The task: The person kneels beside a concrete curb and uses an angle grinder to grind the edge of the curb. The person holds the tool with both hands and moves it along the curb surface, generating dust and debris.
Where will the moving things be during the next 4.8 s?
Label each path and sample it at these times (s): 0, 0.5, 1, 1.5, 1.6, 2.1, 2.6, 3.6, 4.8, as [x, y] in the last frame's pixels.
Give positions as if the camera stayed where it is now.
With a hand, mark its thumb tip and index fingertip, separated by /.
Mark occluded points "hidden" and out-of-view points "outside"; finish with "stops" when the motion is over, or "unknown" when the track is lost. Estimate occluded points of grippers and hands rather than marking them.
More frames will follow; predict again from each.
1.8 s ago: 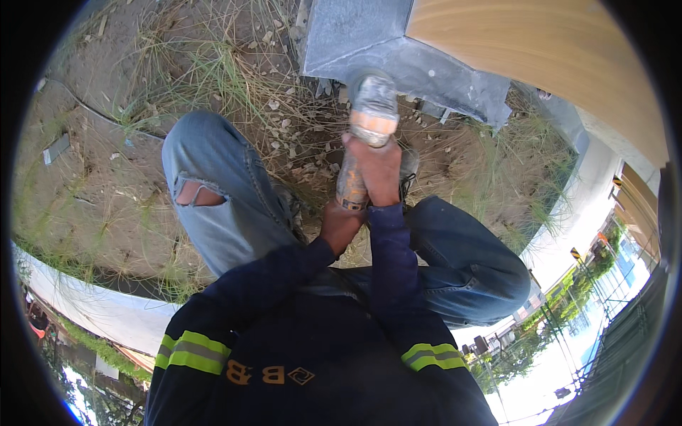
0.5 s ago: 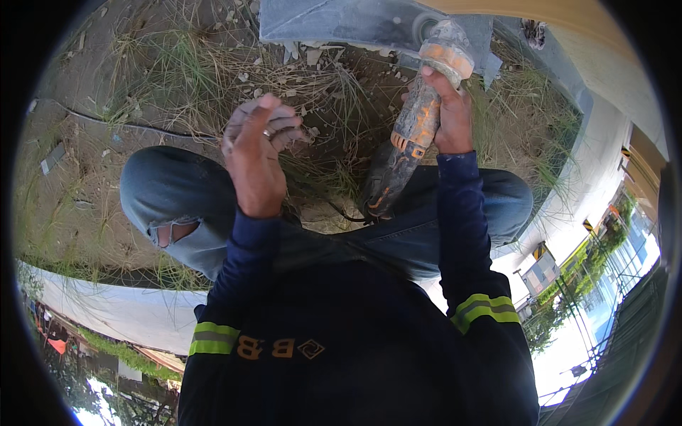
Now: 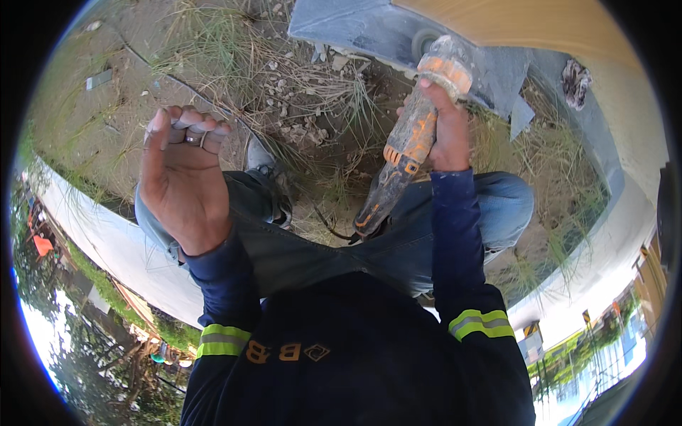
dusty orange angle grinder: [416, 128] [384, 129] [403, 124] [425, 130] [420, 124] [386, 93] [384, 82] [402, 90] [394, 81]
left hand: [150, 132]/[171, 110] [303, 145]/[294, 136] [403, 198]/[380, 169] [407, 204]/[400, 187] [406, 200]/[399, 185] [384, 173]/[379, 166] [383, 163]/[378, 158] [392, 171]/[383, 167] [394, 165]/[385, 164]
right hand: [424, 84]/[419, 84] [381, 98]/[385, 88] [405, 99]/[408, 92] [419, 115]/[428, 108] [410, 108]/[419, 102] [367, 74]/[378, 71] [364, 62]/[380, 63] [383, 66]/[395, 68] [377, 61]/[389, 63]

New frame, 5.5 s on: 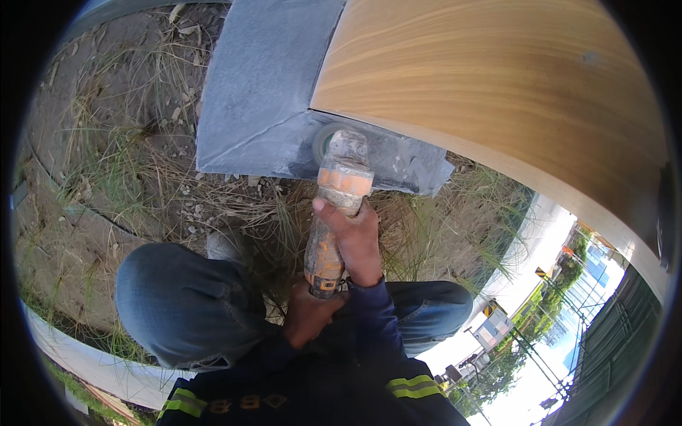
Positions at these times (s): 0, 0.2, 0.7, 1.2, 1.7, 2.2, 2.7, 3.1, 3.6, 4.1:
dusty orange angle grinder: [336, 211] [329, 209] [339, 211] [349, 212] [347, 213] [340, 212] [332, 210] [337, 213] [323, 211] [316, 211]
right hand: [317, 202]/[325, 192] [313, 201]/[323, 189] [324, 202]/[330, 193] [331, 203]/[336, 192] [331, 203]/[338, 190] [322, 204]/[329, 191] [315, 205]/[322, 191] [318, 206]/[326, 192] [304, 207]/[314, 193] [296, 207]/[308, 193]

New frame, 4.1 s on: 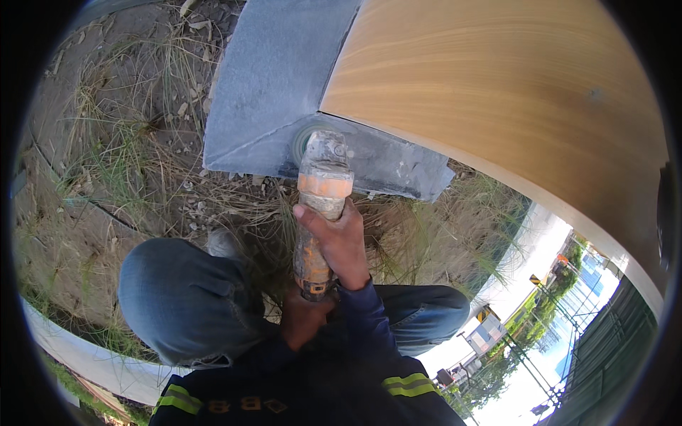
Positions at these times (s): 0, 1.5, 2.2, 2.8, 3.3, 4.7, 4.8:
dusty orange angle grinder: [319, 213] [334, 213] [333, 210] [357, 213] [348, 210] [348, 216] [344, 215]
left hand: [337, 295]/[326, 286] [341, 294]/[330, 287] [344, 292]/[333, 284] [357, 290]/[346, 287] [350, 291]/[341, 281] stops
right hand: [300, 209]/[311, 195] [314, 206]/[323, 193] [316, 202]/[326, 191] [346, 204]/[350, 195] [337, 204]/[342, 192] stops

